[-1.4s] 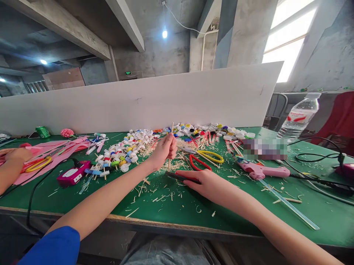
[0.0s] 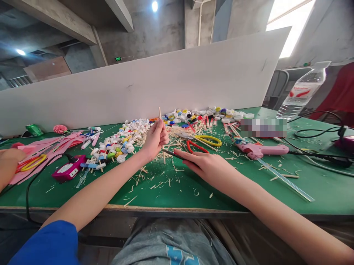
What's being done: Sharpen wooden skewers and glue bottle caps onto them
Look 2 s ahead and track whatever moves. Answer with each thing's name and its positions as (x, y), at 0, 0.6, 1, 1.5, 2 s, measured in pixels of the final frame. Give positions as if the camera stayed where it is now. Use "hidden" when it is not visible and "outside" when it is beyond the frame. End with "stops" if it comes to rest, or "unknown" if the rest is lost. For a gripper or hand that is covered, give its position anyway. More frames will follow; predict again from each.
black utility knife: (179, 157) (180, 158) (180, 161) (179, 160) (180, 164)

